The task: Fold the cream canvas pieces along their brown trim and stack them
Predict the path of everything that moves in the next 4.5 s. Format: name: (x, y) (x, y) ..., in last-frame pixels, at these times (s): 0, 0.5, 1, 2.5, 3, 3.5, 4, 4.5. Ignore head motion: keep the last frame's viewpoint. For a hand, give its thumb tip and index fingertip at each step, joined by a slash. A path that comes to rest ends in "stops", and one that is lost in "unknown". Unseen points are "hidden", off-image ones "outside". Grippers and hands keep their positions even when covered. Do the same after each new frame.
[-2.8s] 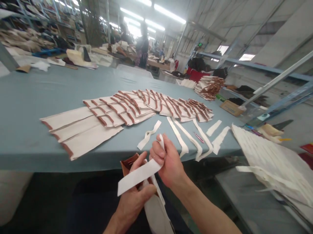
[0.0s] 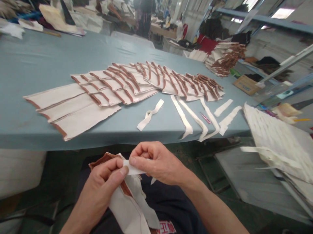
cream canvas piece with brown lining and trim: (128, 203) (127, 202) hidden (123, 192) (111, 187) (113, 185) (118, 178) (113, 179)
white fabric strip: (134, 169) (133, 163) (131, 170) (139, 169) (123, 179) (121, 176) (127, 172) (122, 181)
left hand: (135, 169)/(125, 179) (127, 162)/(124, 173) unknown
right hand: (124, 162)/(132, 165) (124, 158)/(132, 159) (119, 170)/(131, 166) (134, 164)/(136, 173) (118, 170)/(123, 174) (116, 165)/(123, 171) (115, 164)/(120, 168) (112, 169)/(124, 170)

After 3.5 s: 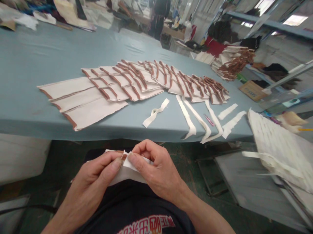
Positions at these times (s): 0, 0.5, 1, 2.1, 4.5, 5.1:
cream canvas piece with brown lining and trim: (123, 173) (127, 168) (122, 168) (116, 205) (137, 193) (135, 197)
white fabric strip: (131, 165) (136, 163) (131, 171) (130, 204) (148, 211) (141, 211)
left hand: (125, 157)/(130, 162) (127, 157)/(128, 163) (122, 162)/(128, 167) (120, 173)/(121, 188) (142, 177)/(129, 195) (144, 179)/(118, 188)
right hand: (127, 155)/(132, 161) (124, 154)/(129, 159) (122, 159)/(132, 161) (110, 194)/(122, 166) (142, 186)/(147, 186) (146, 183)/(149, 189)

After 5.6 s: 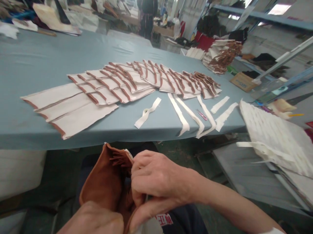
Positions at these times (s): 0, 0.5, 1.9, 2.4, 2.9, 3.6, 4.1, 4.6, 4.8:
cream canvas piece with brown lining and trim: (115, 195) (128, 191) (126, 185) (121, 194) (123, 195) (133, 190) (137, 193) (126, 187) (130, 187)
white fabric strip: (112, 201) (102, 191) hidden hidden hidden hidden hidden hidden hidden
right hand: outside/(138, 197) (125, 189)/(143, 168) (123, 173)/(134, 159) (124, 171)/(129, 167) (126, 168)/(127, 167) (119, 169)/(127, 166) (125, 164)/(131, 166) (134, 169)/(133, 173) (132, 168)/(131, 170)

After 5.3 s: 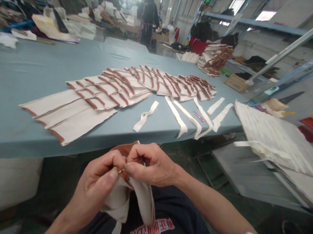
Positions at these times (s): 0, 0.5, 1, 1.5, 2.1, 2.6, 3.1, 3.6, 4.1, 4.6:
cream canvas piece with brown lining and trim: (130, 187) (131, 190) (127, 195) (125, 192) (134, 196) (140, 199) (138, 204) (134, 206) (132, 205) (133, 195)
left hand: (120, 165)/(116, 181) (122, 168)/(112, 191) unknown
right hand: (121, 171)/(133, 171) (118, 182)/(136, 169) (130, 191)/(143, 165) (133, 173)/(136, 175) (134, 178)/(134, 174) (119, 207)/(134, 175) (117, 198)/(132, 181) (118, 200)/(126, 186) (120, 185)/(130, 181) (124, 173)/(130, 170)

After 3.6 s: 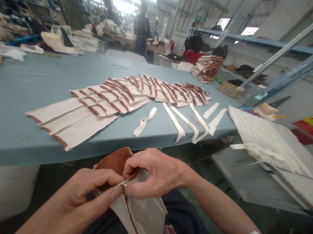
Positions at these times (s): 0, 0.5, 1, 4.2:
cream canvas piece with brown lining and trim: (137, 203) (135, 202) (135, 192) (123, 201)
left hand: (121, 185)/(120, 193) (119, 178)/(119, 190) unknown
right hand: (122, 196)/(129, 184) (124, 184)/(133, 180) (127, 173)/(132, 170) (125, 183)/(128, 176)

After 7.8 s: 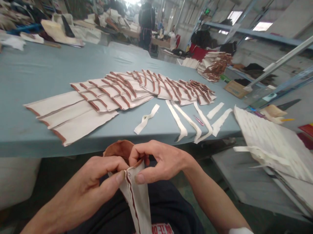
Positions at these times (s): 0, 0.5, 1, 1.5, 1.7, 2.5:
cream canvas piece with brown lining and trim: (133, 192) (136, 197) (134, 200) (135, 206) (134, 204) (135, 202)
left hand: (126, 171)/(121, 191) (127, 174)/(123, 197) (125, 173)/(112, 204) (129, 188)/(120, 207) (125, 181)/(121, 198) (119, 176)/(117, 189)
right hand: (126, 194)/(134, 171) (120, 206)/(140, 176) (128, 185)/(139, 182) (131, 197)/(139, 186) (126, 195)/(137, 182) (126, 177)/(137, 175)

